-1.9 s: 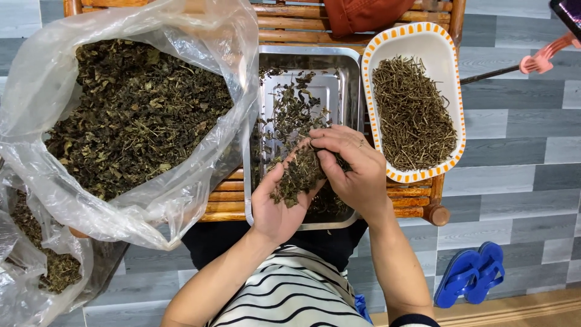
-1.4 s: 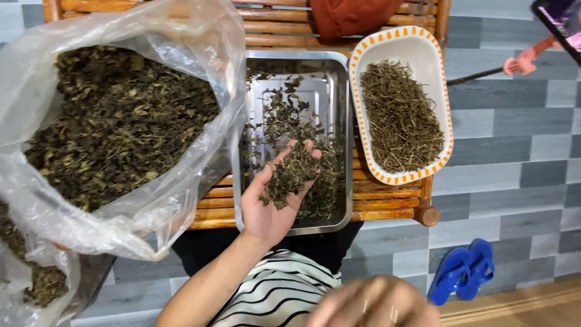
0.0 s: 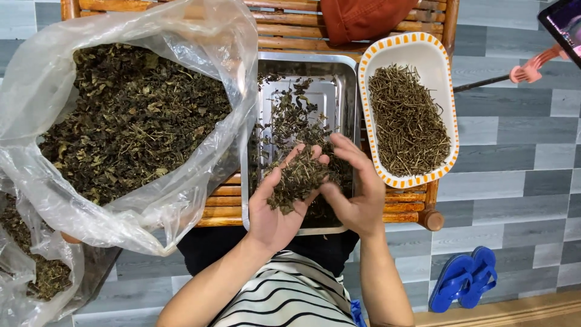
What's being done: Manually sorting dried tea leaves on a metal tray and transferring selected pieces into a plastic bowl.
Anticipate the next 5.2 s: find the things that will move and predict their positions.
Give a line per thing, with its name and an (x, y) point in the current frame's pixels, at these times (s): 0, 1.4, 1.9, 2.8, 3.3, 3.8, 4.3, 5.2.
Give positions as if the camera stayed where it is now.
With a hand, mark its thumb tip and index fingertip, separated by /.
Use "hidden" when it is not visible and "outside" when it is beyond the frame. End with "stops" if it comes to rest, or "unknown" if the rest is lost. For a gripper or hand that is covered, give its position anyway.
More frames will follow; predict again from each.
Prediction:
left hand: (278, 168)/(301, 144) (279, 168)/(304, 146) (283, 164)/(308, 148) (292, 169)/(318, 153) (289, 171)/(311, 152) (290, 157)/(308, 173) (308, 152)/(330, 138) (300, 192)/(309, 175)
right hand: (321, 182)/(331, 152) (311, 167)/(307, 167) (355, 167)/(343, 169) (347, 178)/(345, 170) (309, 173)/(312, 170) (332, 179)/(331, 193) (405, 171)/(402, 180) (319, 193)/(317, 179)

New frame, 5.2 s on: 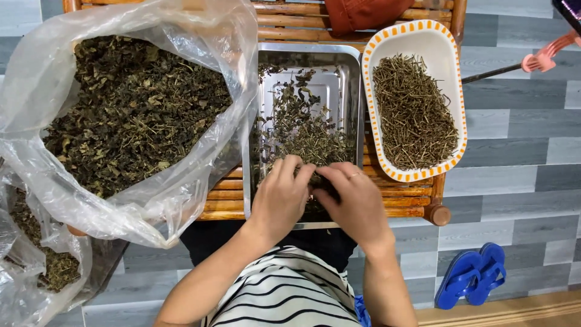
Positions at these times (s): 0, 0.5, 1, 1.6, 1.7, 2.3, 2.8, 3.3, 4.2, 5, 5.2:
small clump of dried tea leaves: hidden hidden hidden (321, 192) (312, 192) (310, 191) (307, 190) (304, 190) (176, 133) hidden hidden
left hand: (302, 186)/(310, 168) (298, 186)/(309, 172) (279, 179)/(297, 166) (287, 174)/(315, 162) (289, 171)/(318, 163) (291, 172)/(322, 160) (266, 176)/(314, 162) (291, 175)/(313, 161) (178, 134)/(185, 107) (153, 149)/(143, 96) (106, 132)/(109, 112)
right hand: (321, 186)/(318, 172) (343, 180)/(336, 180) (318, 201)/(318, 183) (319, 197)/(312, 176) (316, 196)/(307, 178) (336, 204)/(319, 196) (290, 201)/(291, 199) (324, 205)/(318, 207) (351, 199)/(345, 191) (352, 207)/(349, 192) (352, 206)/(349, 192)

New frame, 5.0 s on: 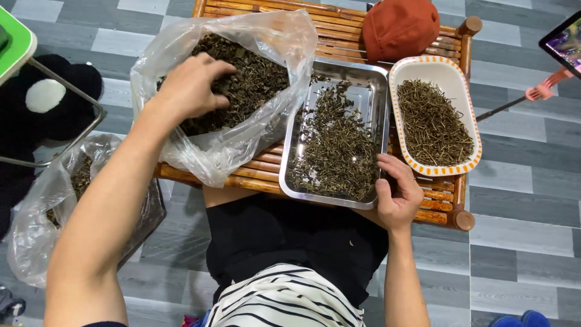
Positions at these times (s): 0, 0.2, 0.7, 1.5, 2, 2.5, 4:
left hand: (228, 107)/(233, 69) (204, 83)/(210, 72) (209, 92)/(221, 76) (215, 95)/(210, 92) (243, 103)/(240, 106) (329, 171)/(329, 172) (328, 155)/(338, 141)
right hand: (380, 177)/(378, 165) (380, 177)/(377, 165) (382, 176)/(378, 166) (378, 175)/(377, 167) (374, 171)/(372, 166) (355, 166)/(355, 167) (333, 148)/(338, 144)

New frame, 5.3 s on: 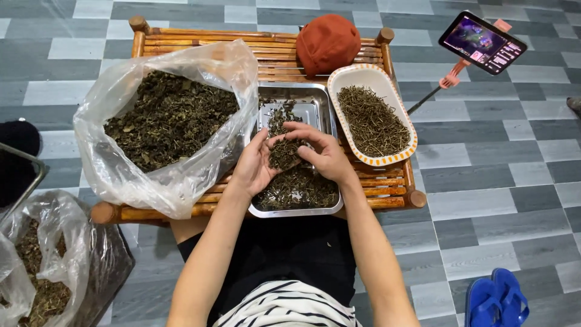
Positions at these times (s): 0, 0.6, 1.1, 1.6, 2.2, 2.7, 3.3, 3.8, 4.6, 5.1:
left hand: (263, 128)/(290, 135) (263, 126)/(290, 134) (264, 129)/(288, 138) (262, 130)/(287, 138) (267, 128)/(296, 136) (269, 129)/(297, 137) (272, 129)/(295, 138) (271, 128)/(294, 137) (274, 131)/(298, 140) (279, 135)/(298, 141)
right hand: (296, 149)/(286, 138) (308, 136)/(293, 146) (293, 153)/(287, 148) (285, 164)/(281, 161) (309, 133)/(308, 129) (360, 118)/(377, 104) (301, 157)/(292, 152) (293, 162)/(292, 159) (361, 125)/(368, 116) (291, 159)/(289, 155)

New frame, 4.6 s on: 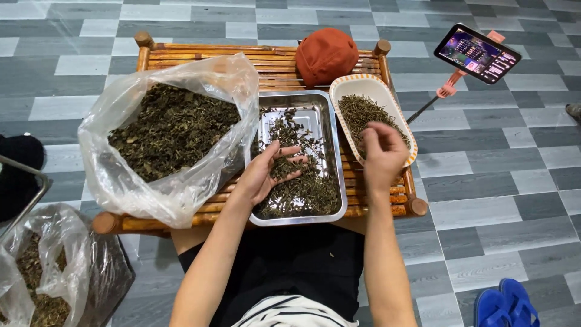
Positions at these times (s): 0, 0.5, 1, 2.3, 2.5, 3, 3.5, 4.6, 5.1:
left hand: (276, 140)/(299, 148) (281, 143)/(300, 150) (282, 144)/(296, 149) (280, 143)/(298, 148) (277, 144)/(295, 144) (275, 143)/(296, 145) (274, 143)/(295, 145) (279, 144)/(295, 145) (298, 157)/(296, 155)
right hand: (362, 133)/(369, 124) (293, 167)/(291, 163) (299, 160)/(298, 157) (283, 193)/(288, 154) (291, 186)/(292, 166) (286, 172)/(286, 164) (307, 149)/(296, 146) (302, 158)/(299, 157) (299, 160)/(302, 159)

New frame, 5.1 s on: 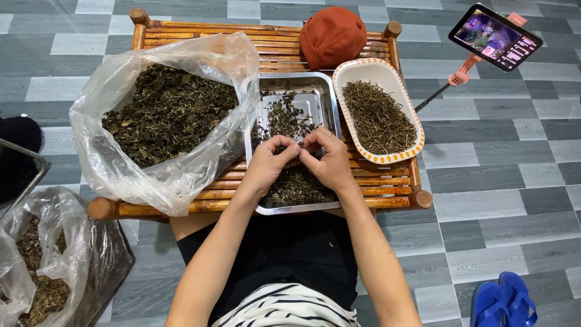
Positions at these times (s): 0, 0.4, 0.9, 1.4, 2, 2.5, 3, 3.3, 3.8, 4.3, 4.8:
right hand: (300, 150)/(303, 148) (301, 147)/(300, 144) (301, 143)/(300, 147) (305, 146)/(303, 160) (314, 134)/(313, 157) (301, 143)/(301, 152) (300, 142)/(298, 153) (299, 145)/(300, 149) (313, 133)/(310, 144) (304, 144)/(307, 146) (318, 135)/(318, 134)

